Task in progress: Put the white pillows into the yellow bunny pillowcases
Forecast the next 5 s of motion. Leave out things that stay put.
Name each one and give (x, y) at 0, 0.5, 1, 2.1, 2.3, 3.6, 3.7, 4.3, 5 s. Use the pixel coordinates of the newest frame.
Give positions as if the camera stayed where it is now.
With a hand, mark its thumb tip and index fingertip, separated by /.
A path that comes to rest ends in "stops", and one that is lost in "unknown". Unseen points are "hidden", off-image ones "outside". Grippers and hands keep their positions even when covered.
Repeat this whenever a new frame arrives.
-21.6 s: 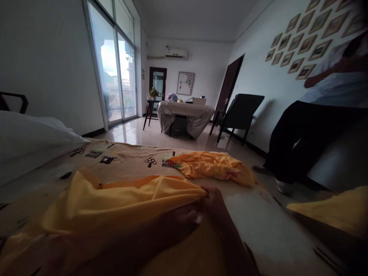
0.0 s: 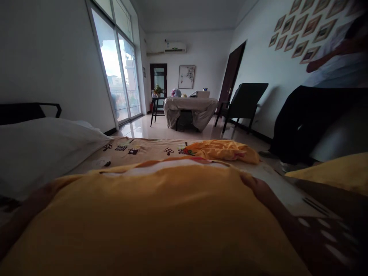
yellow bunny pillowcase: (158, 219) (156, 211) (147, 207) (157, 211) (155, 210) (158, 206) stops
white pillow: (164, 165) (166, 175) (166, 175) (166, 175) (166, 175) (160, 182) stops
right hand: (240, 174)/(236, 180) (232, 194)/(232, 190) (192, 174)/(190, 172) unknown

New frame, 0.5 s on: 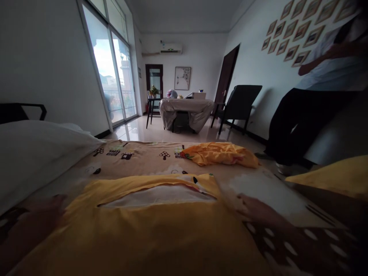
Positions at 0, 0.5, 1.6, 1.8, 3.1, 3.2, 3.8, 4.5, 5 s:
yellow bunny pillowcase: (149, 226) (139, 222) (151, 229) (148, 229) (151, 223) (151, 222) stops
white pillow: (158, 197) (158, 197) (158, 197) (158, 197) (152, 199) (151, 199) (152, 200) (151, 200) (157, 197)
right hand: (234, 205)/(233, 199) (190, 182)/(187, 179) unknown

